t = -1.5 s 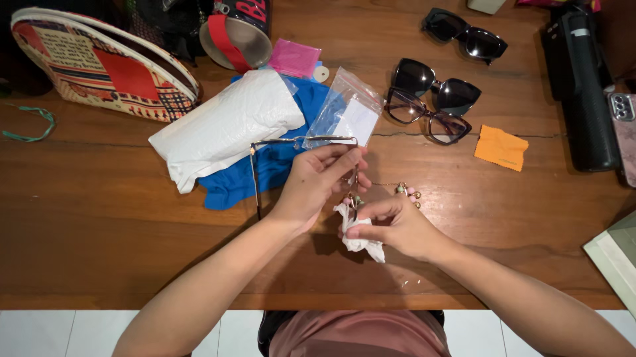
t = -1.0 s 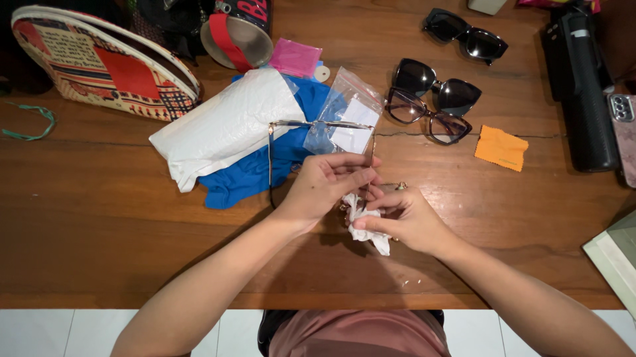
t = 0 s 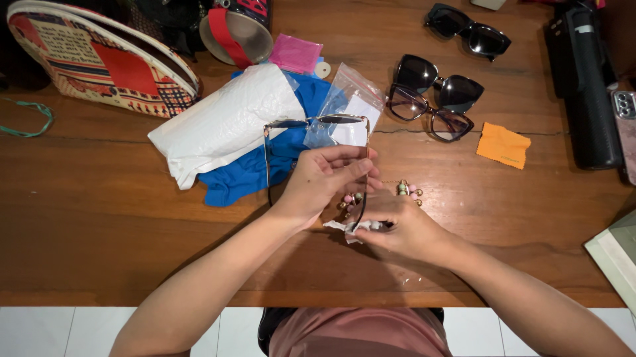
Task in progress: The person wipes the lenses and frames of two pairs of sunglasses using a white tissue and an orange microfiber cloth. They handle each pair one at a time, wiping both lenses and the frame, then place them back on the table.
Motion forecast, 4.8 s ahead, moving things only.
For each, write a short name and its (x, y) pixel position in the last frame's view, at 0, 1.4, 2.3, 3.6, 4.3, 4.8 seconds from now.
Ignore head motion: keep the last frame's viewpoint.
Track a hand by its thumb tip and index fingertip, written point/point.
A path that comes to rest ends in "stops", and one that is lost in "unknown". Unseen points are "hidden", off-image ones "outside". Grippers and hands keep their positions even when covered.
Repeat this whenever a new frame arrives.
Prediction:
gold wire-frame sunglasses: (316, 120) (322, 116) (345, 127) (440, 169) (412, 180) (394, 190)
crumpled white tissue: (356, 229) (383, 209) (410, 163) (482, 112) (461, 144) (441, 162)
left hand: (365, 164)/(374, 157) (368, 171)/(376, 158) (382, 202)/(388, 183) (361, 206)/(381, 188) (335, 184)/(345, 180) (327, 185)/(338, 178)
right hand: (357, 235)/(348, 220) (385, 209)/(372, 192) (413, 173)/(412, 152) (491, 105)/(494, 111) (450, 145)/(456, 135) (427, 169)/(428, 147)

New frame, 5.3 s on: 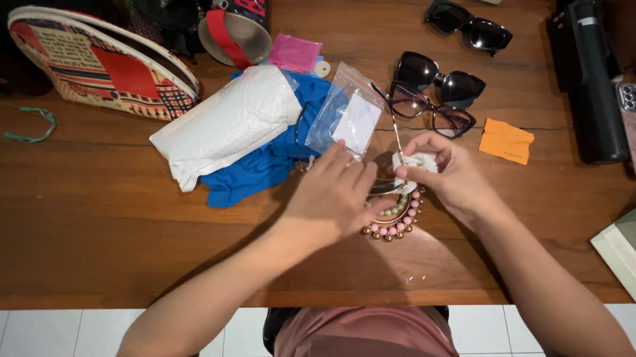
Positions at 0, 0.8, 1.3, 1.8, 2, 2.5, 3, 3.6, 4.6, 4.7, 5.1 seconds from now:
gold wire-frame sunglasses: (378, 187) (323, 163) (328, 163) (326, 152) (325, 152) (323, 150) (324, 150) (323, 148) (322, 149) stops
crumpled white tissue: (414, 167) (409, 172) (428, 151) (417, 160) (427, 149) (414, 157) (415, 156) (422, 152) (421, 156) stops
left hand: (391, 203)/(368, 165) (373, 186)/(378, 169) (374, 200)/(390, 185) (374, 199)/(387, 177) (360, 205)/(385, 183) (365, 191)/(370, 180) (361, 187)/(369, 177) stops
right hand: (399, 172)/(404, 154) (399, 169)/(403, 159) (425, 146)/(440, 132) (412, 157)/(416, 149) (429, 143)/(437, 133) (415, 150)/(417, 143) (417, 144)/(417, 144) (438, 131)/(429, 138) (431, 139)/(431, 142) stops

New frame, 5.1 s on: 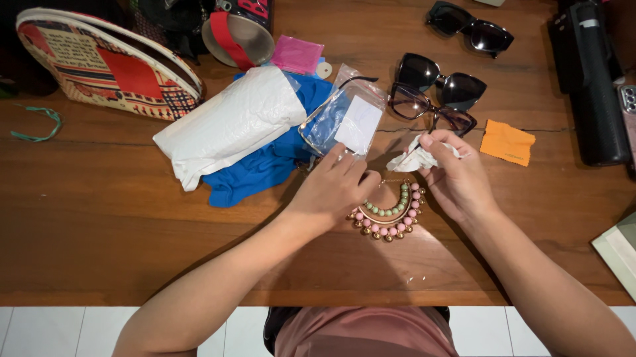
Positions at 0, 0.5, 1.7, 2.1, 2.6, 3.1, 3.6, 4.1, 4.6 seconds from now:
gold wire-frame sunglasses: (321, 152) (319, 146) (309, 141) (315, 144) (315, 144) (314, 144) (311, 144) (307, 142) (310, 146)
crumpled white tissue: (418, 157) (410, 162) (378, 162) (390, 154) (384, 159) (407, 146) (378, 157) (379, 164) (379, 177)
left hand: (357, 184)/(365, 179) (360, 177)/(364, 171) (353, 169)/(357, 162) (359, 176)/(364, 172) (359, 176)/(364, 168) (353, 177)/(364, 169) (352, 178)/(360, 166) stops
right hand: (428, 139)/(426, 141) (412, 151)/(414, 151) (393, 180)/(379, 164) (408, 162)/(401, 156) (395, 177)/(389, 170) (429, 154)/(437, 146) (391, 180)/(382, 167) (396, 183)/(391, 166) (385, 187)/(385, 172)

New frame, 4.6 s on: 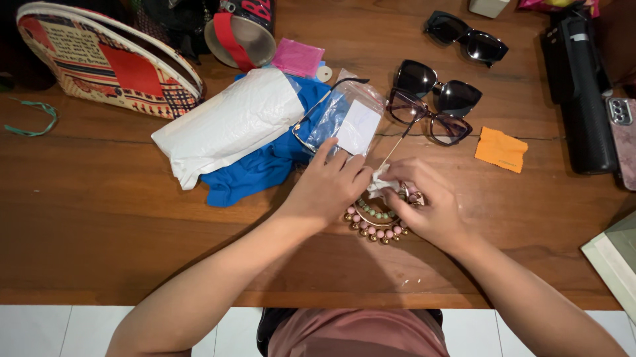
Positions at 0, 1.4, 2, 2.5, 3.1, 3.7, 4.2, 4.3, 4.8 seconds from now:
gold wire-frame sunglasses: (313, 150) (319, 149) (312, 153) (321, 150) (362, 136) (352, 144) (350, 146) (350, 149) (345, 155)
crumpled white tissue: (382, 181) (377, 190) (375, 191) (382, 192) (396, 181) (387, 184) (382, 191) (381, 196) (369, 202)
left hand: (355, 181)/(359, 174) (359, 186)/(357, 181) (356, 180)/(358, 175) (361, 185)/(360, 181) (361, 167)/(337, 103) (354, 150)/(363, 136) (349, 149)/(365, 151) (351, 150)/(366, 153) (352, 155)/(361, 159)
right hand: (387, 192)/(387, 178) (391, 192)/(380, 183) (396, 194)/(372, 173) (394, 195)/(380, 176) (406, 184)/(403, 172) (402, 187)/(390, 178) (393, 196)/(381, 180) (392, 203)/(380, 183) (382, 207)/(370, 192)

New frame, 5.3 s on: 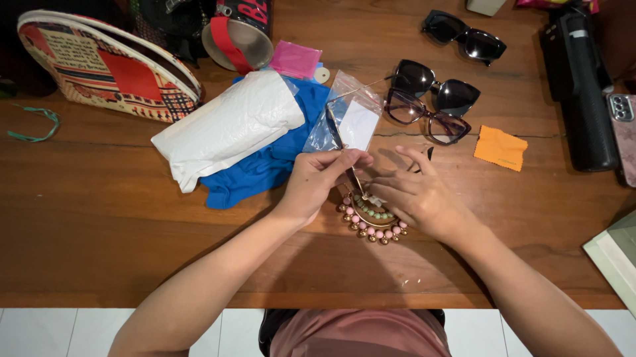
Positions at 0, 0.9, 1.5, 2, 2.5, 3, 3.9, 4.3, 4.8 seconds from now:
gold wire-frame sunglasses: (344, 151) (339, 150) (339, 150) (338, 145) (331, 137) (336, 143) (345, 152) stops
crumpled white tissue: (375, 198) (382, 197) (384, 185) (398, 182) (408, 159) (388, 177) (369, 197) (366, 199) (373, 202)
left hand: (350, 154)/(364, 157) (344, 148)/(359, 152) (347, 150)/(360, 153) (346, 145)/(361, 152) (338, 140)/(353, 142) (346, 145)/(358, 148) (350, 151)/(364, 157) (349, 152)/(364, 157) (355, 154)/(370, 164)
right hand: (386, 203)/(372, 187) (387, 197)/(376, 172) (391, 192)/(393, 179) (398, 179)/(405, 169) (404, 168)/(411, 149) (389, 181)/(383, 169) (385, 210)/(371, 191) stops

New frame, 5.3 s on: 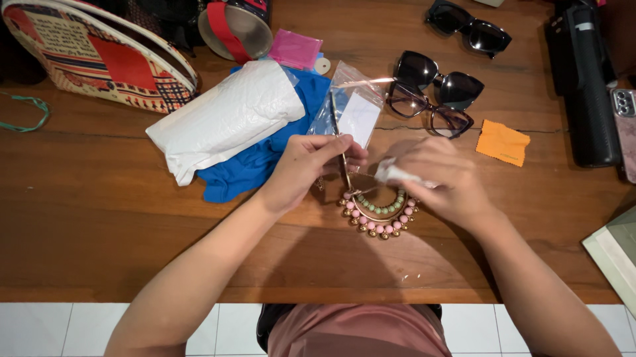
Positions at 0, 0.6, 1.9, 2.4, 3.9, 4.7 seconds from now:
gold wire-frame sunglasses: (340, 144) (369, 193) (364, 193) (365, 182) (357, 168) (358, 168)
crumpled white tissue: (395, 174) (402, 148) (402, 161) (408, 154) (421, 155) (422, 154)
left hand: (345, 139)/(359, 153) (377, 192)/(382, 206) (373, 185)/(373, 206) (372, 178)/(372, 199) (362, 163)/(362, 185) (364, 166)/(365, 187)
right hand: (397, 180)/(393, 171) (405, 160)/(407, 144) (400, 174)/(408, 167) (411, 163)/(414, 156) (412, 155)/(423, 158) (413, 153)/(428, 158)

